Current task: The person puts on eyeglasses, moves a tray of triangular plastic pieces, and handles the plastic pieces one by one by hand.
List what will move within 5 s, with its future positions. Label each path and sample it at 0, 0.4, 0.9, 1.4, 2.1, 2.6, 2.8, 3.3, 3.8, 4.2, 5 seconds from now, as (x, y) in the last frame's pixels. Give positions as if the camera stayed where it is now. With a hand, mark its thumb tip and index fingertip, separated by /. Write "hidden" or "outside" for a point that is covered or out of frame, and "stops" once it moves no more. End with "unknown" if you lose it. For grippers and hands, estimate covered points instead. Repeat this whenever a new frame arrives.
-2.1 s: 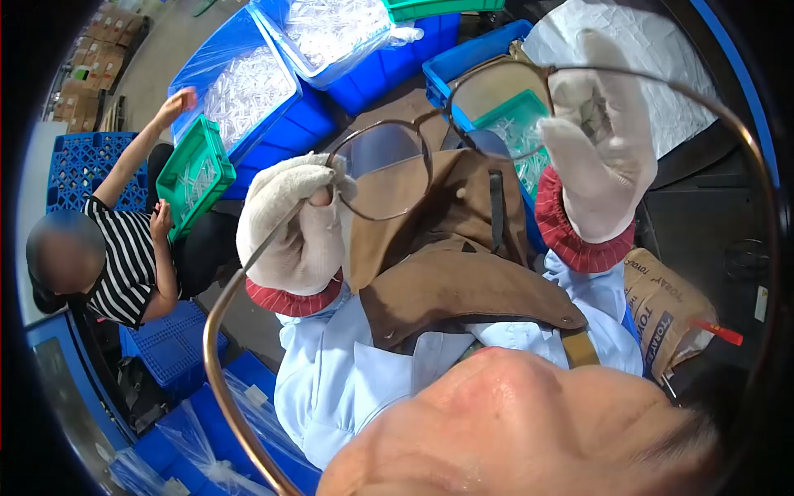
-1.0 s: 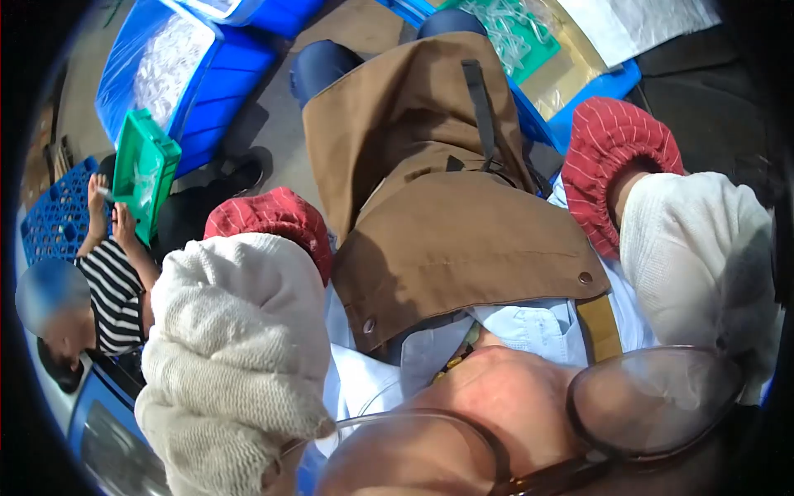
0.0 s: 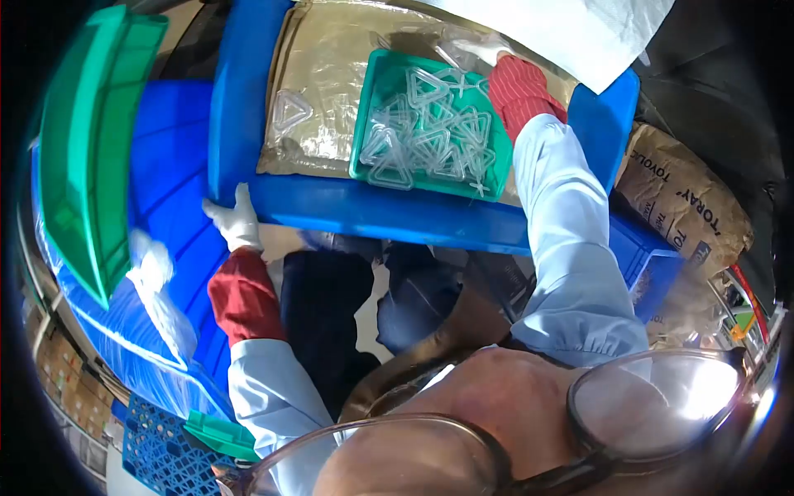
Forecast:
bunch of clear plastic triangles: (457, 52) (455, 45) (448, 54) (453, 107) hidden hidden hidden hidden hidden hidden hidden
right hand: (458, 43)/(479, 35) (437, 34)/(460, 25) (440, 45)/(447, 39) (458, 94)/(462, 66) (408, 30)/(422, 22) (417, 54)/(431, 43) (427, 37)/(435, 28) (408, 61)/(418, 42) (403, 31)/(418, 28) (377, 33)/(392, 30) (301, 89)/(302, 85)

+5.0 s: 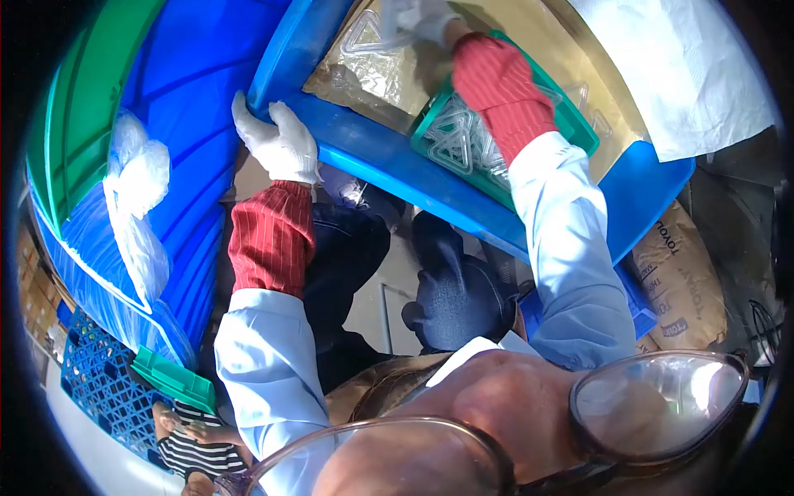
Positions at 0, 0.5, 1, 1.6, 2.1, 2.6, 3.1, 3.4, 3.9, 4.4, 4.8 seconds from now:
green plastic tray: (484, 134) (484, 134) (484, 134) (484, 134) (484, 134) (484, 134) (484, 134) (484, 134) (484, 134) (502, 126) (507, 127)
clear triangular plastic piece: (365, 36) (364, 51) (450, 105) hidden hidden hidden hidden hidden hidden hidden hidden
clear triangular plastic piece: (583, 104) (583, 104) (583, 104) (583, 104) (587, 100) (600, 101) (585, 194) (572, 197) (601, 200) hidden hidden
right hand: (403, 19)/(401, 15) (368, 33)/(378, 28) (449, 90)/(440, 79) (606, 117)/(602, 112) (591, 103)/(605, 101) (604, 94)/(618, 90) (576, 191)/(590, 173) (562, 202)/(577, 192) (597, 199)/(596, 191) (551, 180)/(561, 179) (602, 99)/(611, 97)

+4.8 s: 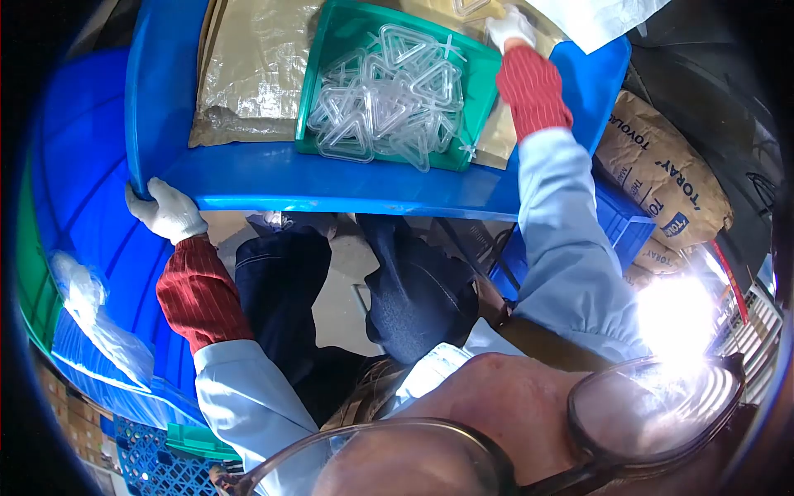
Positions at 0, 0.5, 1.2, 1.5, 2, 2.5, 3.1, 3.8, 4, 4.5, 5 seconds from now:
green plastic tray: (396, 87) (396, 87) (396, 87) (396, 87) (396, 86) (418, 102) (342, 380) (259, 432) (274, 445) (338, 457) (350, 436)
green plastic tray: (32, 273) (32, 273) (32, 273) (32, 273) (32, 273) (32, 273) (32, 273) hidden hidden (347, 237) (377, 93)
thin black trimming knife: hidden hidden hidden hidden hidden hidden outside hidden hidden (186, 120) (422, 42)
clear triangular plastic piece: (473, 6) (473, 17) (452, 24) hidden hidden hidden hidden hidden hidden hidden hidden
left hand: (149, 179)/(132, 182) (149, 181)/(132, 184) (149, 179)/(133, 181) (149, 180)/(133, 183) (148, 180)/(130, 181) (145, 251)/(140, 234) outside (252, 462)/(226, 436) (272, 484)/(247, 463) (316, 489)/(279, 489) (316, 461)/(273, 475)
right hand: (492, 14)/(502, 8) (475, 15)/(483, 11) (459, 35)/(468, 20) (482, 86)/(502, 62) (465, 114)/(469, 115) (560, 170)/(556, 159) (429, 389)/(433, 365) unknown

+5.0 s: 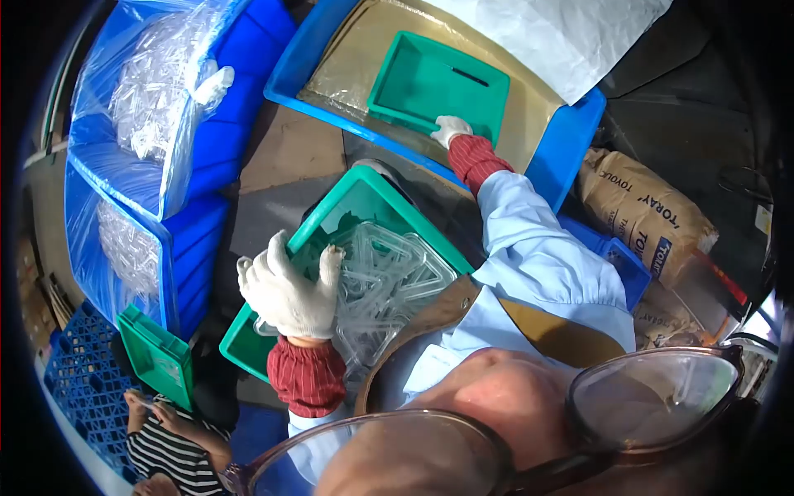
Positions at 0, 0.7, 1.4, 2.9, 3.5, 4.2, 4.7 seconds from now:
green plastic tray: (354, 283) (343, 265) (340, 270) (316, 413) stops
thin black trimming knife: (470, 77) (470, 77) (439, 112) (311, 487) outside outside outside
clear triangular plastic piece: hidden hidden hidden (306, 355) (288, 387) (290, 380) (299, 383)
left hand: (326, 248)/(281, 232) (325, 230)/(281, 216) (320, 240)/(284, 218) outside/(436, 482) (300, 402)/(284, 385) (263, 390)/(267, 364) (269, 391)/(282, 375)
right hand: (432, 133)/(440, 126) (460, 107)/(463, 99) (444, 125)/(450, 123) (316, 353)/(307, 338) (304, 380)/(293, 363) (312, 382)/(282, 373) (321, 402)/(298, 397)

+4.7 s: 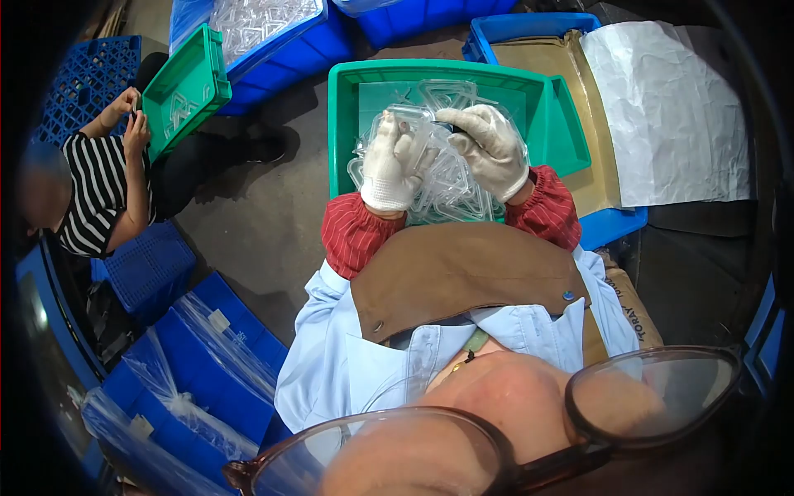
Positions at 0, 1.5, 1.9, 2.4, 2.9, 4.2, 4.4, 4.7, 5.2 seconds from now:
thin black trimming knife: (454, 126) (452, 125) (485, 122) (481, 133) (482, 107) hidden hidden hidden (455, 164)
clear triangular plastic piece: (413, 131) (412, 128) (437, 118) (408, 145) (398, 129) (469, 172) (475, 139) (468, 132) (416, 162)
left hand: (381, 114)/(406, 115) (389, 110)/(414, 115) (408, 107)/(426, 110) (397, 134)/(400, 159) (379, 127)/(393, 149) (425, 148)/(456, 159) (455, 128)/(469, 125) (443, 111)/(456, 120) (377, 139)/(396, 156)
right hand: (451, 139)/(443, 118) (450, 136)/(441, 114) (468, 114)/(464, 89) (461, 143)/(464, 139) (482, 113)/(483, 106) (630, 190)/(631, 175) (627, 309)/(631, 305) (632, 295)/(628, 302) (458, 171)/(440, 154)

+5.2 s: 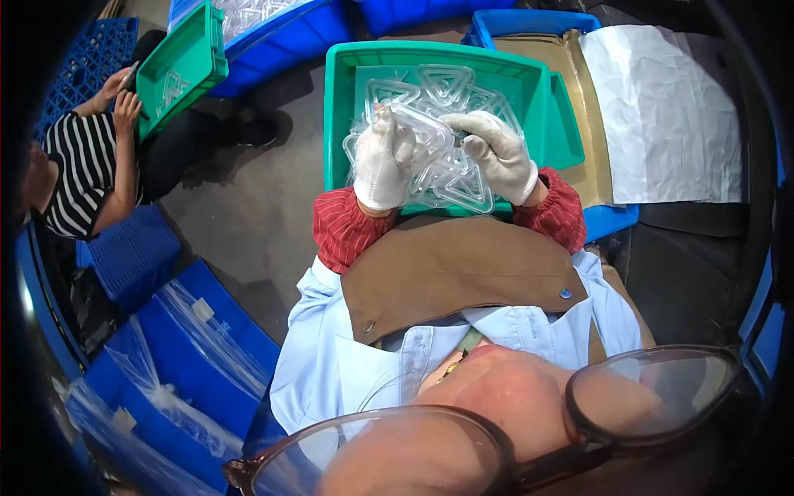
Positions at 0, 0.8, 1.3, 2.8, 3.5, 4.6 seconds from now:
thin black trimming knife: (462, 135) (502, 109) (521, 67) (514, 83) (507, 104) (463, 135)
clear triangular plastic piece: (419, 134) (445, 92) (467, 75) (454, 80) (442, 90) (421, 108)
left hand: (380, 108)/(399, 127) (424, 103)/(434, 104) (420, 129)/(419, 146) (399, 112)/(402, 105) (377, 95)/(409, 82) (379, 99)/(405, 100)
right hand: (465, 141)/(446, 125) (476, 101)/(468, 104) (493, 67)/(494, 83) (488, 77)/(483, 69) (486, 97)/(485, 75) (447, 143)/(434, 130)

